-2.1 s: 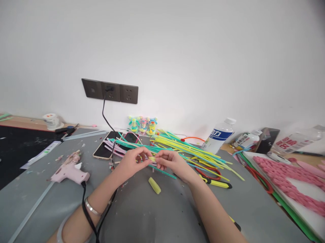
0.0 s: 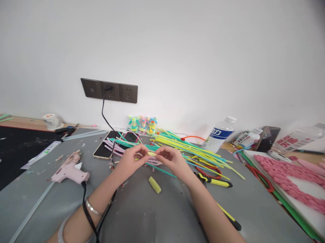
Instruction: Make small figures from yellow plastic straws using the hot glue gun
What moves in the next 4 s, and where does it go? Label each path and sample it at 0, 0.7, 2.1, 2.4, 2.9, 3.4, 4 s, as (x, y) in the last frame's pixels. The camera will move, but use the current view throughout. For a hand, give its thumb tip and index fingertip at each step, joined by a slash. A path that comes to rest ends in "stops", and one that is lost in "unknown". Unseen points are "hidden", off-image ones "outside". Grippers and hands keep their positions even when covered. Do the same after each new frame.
left hand: (151, 155)/(148, 156) (149, 152)/(147, 157) (144, 152)/(147, 154) (145, 152)/(150, 152) (151, 154)/(153, 153) (152, 156)/(153, 154) (153, 157)/(153, 157)

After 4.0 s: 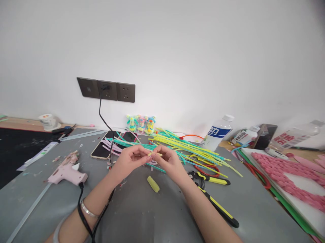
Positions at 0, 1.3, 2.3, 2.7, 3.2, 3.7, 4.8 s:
thin folded yellow pipe cleaner: (152, 155) (149, 156) (150, 156) (153, 154) (150, 152) (146, 169) (146, 171)
thick yellow pipe cleaner coil: (153, 184) (153, 184) (153, 184) (153, 184) (153, 184) (153, 184) (155, 162)
left hand: (151, 157)/(151, 156) (147, 157)/(145, 160) (150, 156)/(149, 158) (149, 153)/(147, 155) (149, 154)/(147, 153) (146, 149)/(146, 152) (149, 154)/(151, 155)
right hand: (150, 153)/(154, 158) (148, 156)/(150, 157) (152, 155)/(152, 159) (152, 155)/(150, 156) (154, 152)/(154, 153) (152, 167)/(152, 169) (152, 165)/(155, 162)

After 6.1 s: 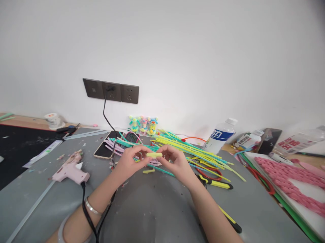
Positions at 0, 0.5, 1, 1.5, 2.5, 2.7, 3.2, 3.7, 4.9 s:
thick yellow pipe cleaner coil: (154, 155) (153, 155) (153, 154) (161, 146) (148, 149) (145, 148) (142, 146) (143, 142) (147, 146)
pink hot glue gun: (71, 171) (71, 171) (71, 171) (71, 171) (71, 171) (71, 171) (67, 169) (158, 141) (172, 163)
left hand: (151, 156)/(152, 155) (151, 156)/(151, 150) (152, 156)/(150, 154) (150, 155)/(149, 147) (148, 152)/(148, 150) (146, 151)/(143, 148) (141, 148)/(141, 146) (141, 143)/(141, 140) (144, 150)/(144, 147)
right hand: (157, 156)/(157, 155) (156, 153)/(157, 158) (156, 156)/(154, 152) (161, 151)/(162, 145) (161, 149)/(162, 139) (109, 185)/(105, 181) (75, 183)/(81, 156) (159, 148)/(148, 152) (174, 166)/(161, 169)

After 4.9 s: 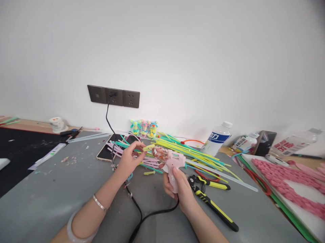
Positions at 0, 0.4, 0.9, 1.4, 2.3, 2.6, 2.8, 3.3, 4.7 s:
pink hot glue gun: (172, 164) (170, 164) (172, 162) (175, 161) (171, 163) (173, 162) (175, 162) (176, 160) (83, 167)
right hand: (173, 167)/(161, 171) (170, 167)/(160, 173) (172, 165)/(163, 171) (174, 164)/(164, 168) (170, 168)/(165, 178) (172, 167)/(163, 172) (173, 165)/(164, 171) (174, 163)/(166, 166) (138, 155)/(136, 162)

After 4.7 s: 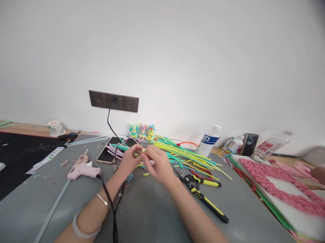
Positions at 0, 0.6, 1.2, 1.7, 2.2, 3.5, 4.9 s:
thin folded yellow pipe cleaner: (147, 174) (147, 175) (158, 154) (154, 157) (166, 152) (162, 151) (154, 156)
thick yellow pipe cleaner coil: hidden (144, 147) (153, 158) stops
right hand: (139, 155)/(138, 162) (150, 173)/(149, 175) (159, 153)/(160, 156) (155, 157)/(156, 161) (166, 146)/(166, 151) (165, 148)/(165, 149) (157, 155)/(158, 156)

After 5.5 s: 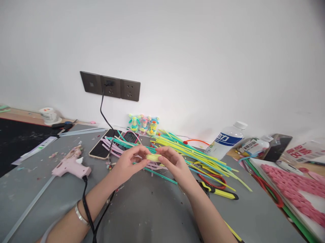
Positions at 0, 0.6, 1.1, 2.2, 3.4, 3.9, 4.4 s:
thin folded yellow pipe cleaner: (154, 157) (155, 158) (152, 156) (151, 157) (155, 157) (157, 155) (150, 170)
thick yellow pipe cleaner coil: (153, 158) (153, 160) (151, 157) (150, 158) (154, 159) (156, 157) (149, 172)
right hand: (158, 155)/(156, 153) (155, 157)/(155, 150) (155, 159)/(154, 155) (155, 160)/(153, 157) (156, 157)/(155, 158) (159, 156)/(158, 156) (159, 170)/(153, 167)

